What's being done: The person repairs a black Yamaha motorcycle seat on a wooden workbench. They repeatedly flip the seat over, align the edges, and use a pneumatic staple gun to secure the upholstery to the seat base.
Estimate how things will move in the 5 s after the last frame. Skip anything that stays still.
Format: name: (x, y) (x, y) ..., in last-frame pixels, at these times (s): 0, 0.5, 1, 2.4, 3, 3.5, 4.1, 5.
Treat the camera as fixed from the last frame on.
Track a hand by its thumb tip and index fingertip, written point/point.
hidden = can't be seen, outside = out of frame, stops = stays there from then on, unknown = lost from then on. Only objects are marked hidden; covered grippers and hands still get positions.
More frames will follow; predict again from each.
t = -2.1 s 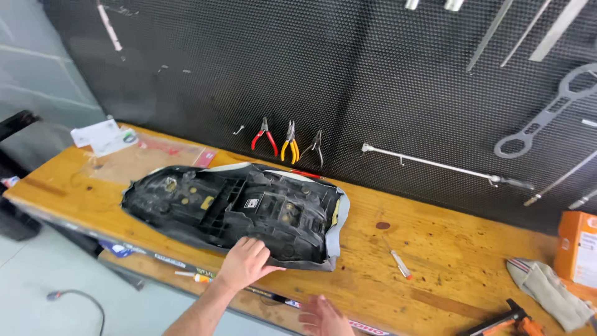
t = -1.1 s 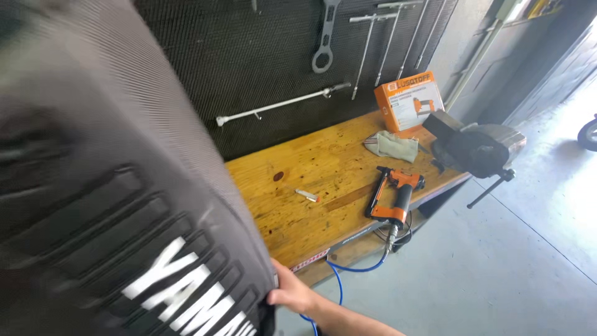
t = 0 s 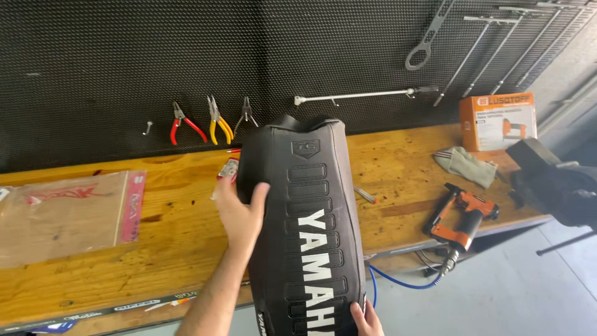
black Yamaha motorcycle seat: (300, 233) (304, 224) (305, 220) (304, 201) stops
left hand: (265, 187)/(238, 179) (278, 177)/(273, 178) (293, 191)/(256, 180) (251, 128)/(248, 127) (243, 123)/(242, 124) (246, 119)/(243, 119) (248, 114)/(249, 118) (248, 113)/(246, 125)
right hand: (354, 303)/(354, 300) (349, 267)/(376, 243) (267, 149)/(270, 111) (256, 125)/(249, 107) (247, 118)/(246, 106) (250, 116)/(248, 108) (260, 108)/(261, 109) (248, 112)/(254, 105)

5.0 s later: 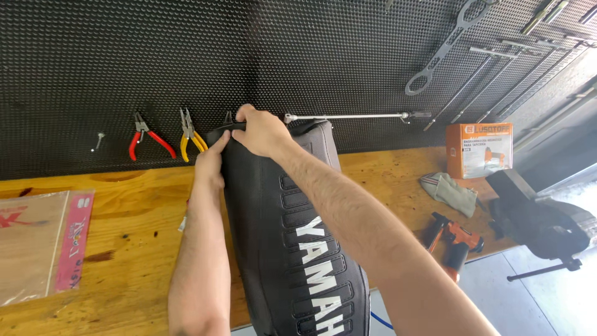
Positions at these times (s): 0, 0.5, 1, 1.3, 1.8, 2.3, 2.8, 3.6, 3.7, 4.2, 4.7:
left hand: (231, 131)/(227, 142) (239, 141)/(244, 144) (216, 139)/(228, 135) (223, 129)/(228, 127) (225, 138)/(236, 142) (223, 139)/(231, 140) (221, 132)/(216, 141) (233, 132)/(239, 143) (234, 130)/(236, 140) (238, 129)/(240, 140) (232, 130)/(236, 142)
right hand: (234, 134)/(241, 124) (227, 153)/(238, 146) (229, 138)/(243, 145) (224, 127)/(240, 144) (235, 152)/(249, 141) (233, 139)/(254, 143) (355, 139)/(350, 129) (346, 196)/(348, 178) (351, 195)/(348, 179) (357, 225)/(356, 209) (333, 242)/(358, 210)

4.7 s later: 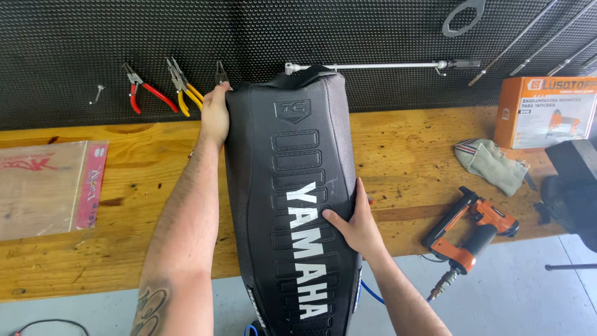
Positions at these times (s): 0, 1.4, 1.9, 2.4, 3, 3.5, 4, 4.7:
black Yamaha motorcycle seat: (294, 203) (295, 211) outside outside outside (311, 296) (305, 281) (282, 272)
orange pneumatic staple gun: (471, 230) (471, 230) (471, 230) (471, 230) (471, 230) (473, 235) (494, 248) outside
left hand: (227, 82)/(234, 96) (216, 83)/(221, 107) (247, 77)/(189, 213) unknown
right hand: (323, 211)/(360, 178) (341, 280)/(366, 253) (317, 298)/(345, 257) (320, 315)/(322, 296) (506, 275)/(515, 280) (485, 237)/(485, 266) (500, 252)/(510, 249) outside

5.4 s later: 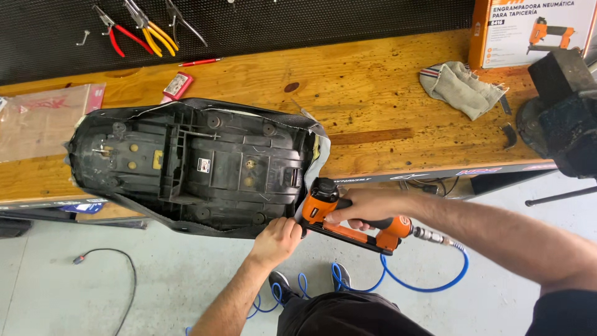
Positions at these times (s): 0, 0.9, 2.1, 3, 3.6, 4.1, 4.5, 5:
black Yamaha motorcycle seat: (201, 168) (201, 166) (185, 171) (164, 140) (214, 152) (234, 171) (227, 165) (227, 148)
orange pneumatic staple gun: (353, 218) (391, 170) (420, 121) stops
left hand: (297, 227)/(293, 236) (310, 225)/(292, 228) (235, 241)/(205, 214) (182, 142)/(137, 140) (109, 163)/(149, 175) (165, 165)/(192, 180) (200, 148)/(174, 146) (200, 133)/(177, 132)
right hand: (323, 219)/(339, 227) (378, 155)/(376, 169) (424, 151)/(431, 161) (324, 227)/(332, 220) (293, 195)/(284, 191) (294, 203)/(292, 198) (270, 186)/(297, 177) (263, 182)/(293, 171)

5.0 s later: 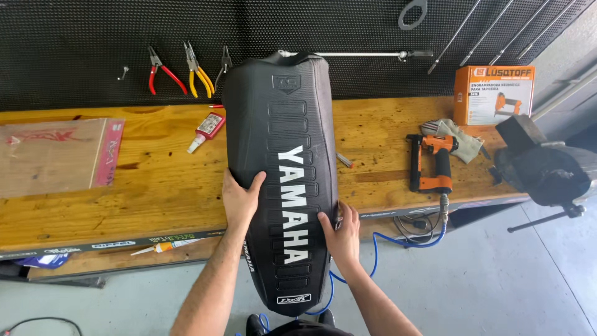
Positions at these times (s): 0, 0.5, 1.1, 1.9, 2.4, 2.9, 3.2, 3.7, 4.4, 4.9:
black Yamaha motorcycle seat: (283, 182) (284, 181) (285, 178) (285, 184) (283, 183) (283, 173) (281, 169) (290, 155) (288, 154) (288, 175)
left hand: (264, 167)/(228, 167) (265, 166)/(227, 166) (266, 166)/(229, 166) (270, 170)/(231, 170) (254, 169)/(231, 172) (280, 154)/(232, 144) (271, 151)/(231, 141) (266, 153)/(231, 145) (273, 153)/(228, 145) (258, 142)/(231, 140)
right hand: (319, 215)/(341, 204) (290, 237)/(322, 195) (300, 222)/(304, 220) (305, 211)/(335, 182) (297, 199)/(335, 174) (286, 173)/(335, 148) (297, 163)/(335, 146) (261, 94)/(262, 53) (304, 118)/(343, 97) (313, 135)/(342, 121)

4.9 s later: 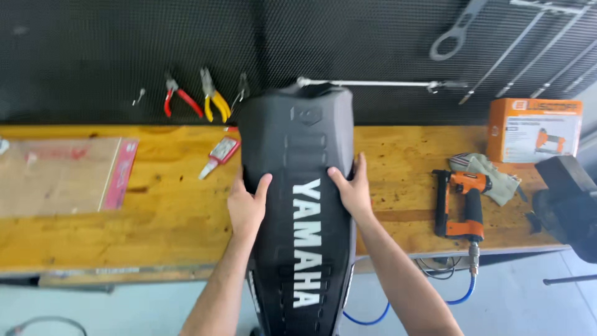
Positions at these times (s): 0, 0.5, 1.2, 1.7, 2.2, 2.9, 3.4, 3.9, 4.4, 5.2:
black Yamaha motorcycle seat: (299, 210) (296, 206) (302, 211) (298, 210) (292, 208) (310, 212) (279, 208) (271, 222) (266, 218) (267, 214)
left hand: (269, 173)/(241, 168) (270, 227)/(241, 224) (262, 218)/(245, 219) (281, 228)/(237, 221) (275, 210)/(237, 188) (287, 246)/(249, 231) (250, 250)/(210, 215) (242, 224)/(228, 204) (231, 185)/(220, 177) (236, 196)/(218, 174)
right hand: (329, 168)/(363, 153) (287, 232)/(281, 198) (299, 233)/(292, 206) (290, 244)/(284, 211) (308, 233)/(305, 194) (310, 227)/(279, 160) (318, 209)/(309, 140) (234, 206)/(246, 183) (231, 184)/(248, 173) (235, 176)/(231, 173)

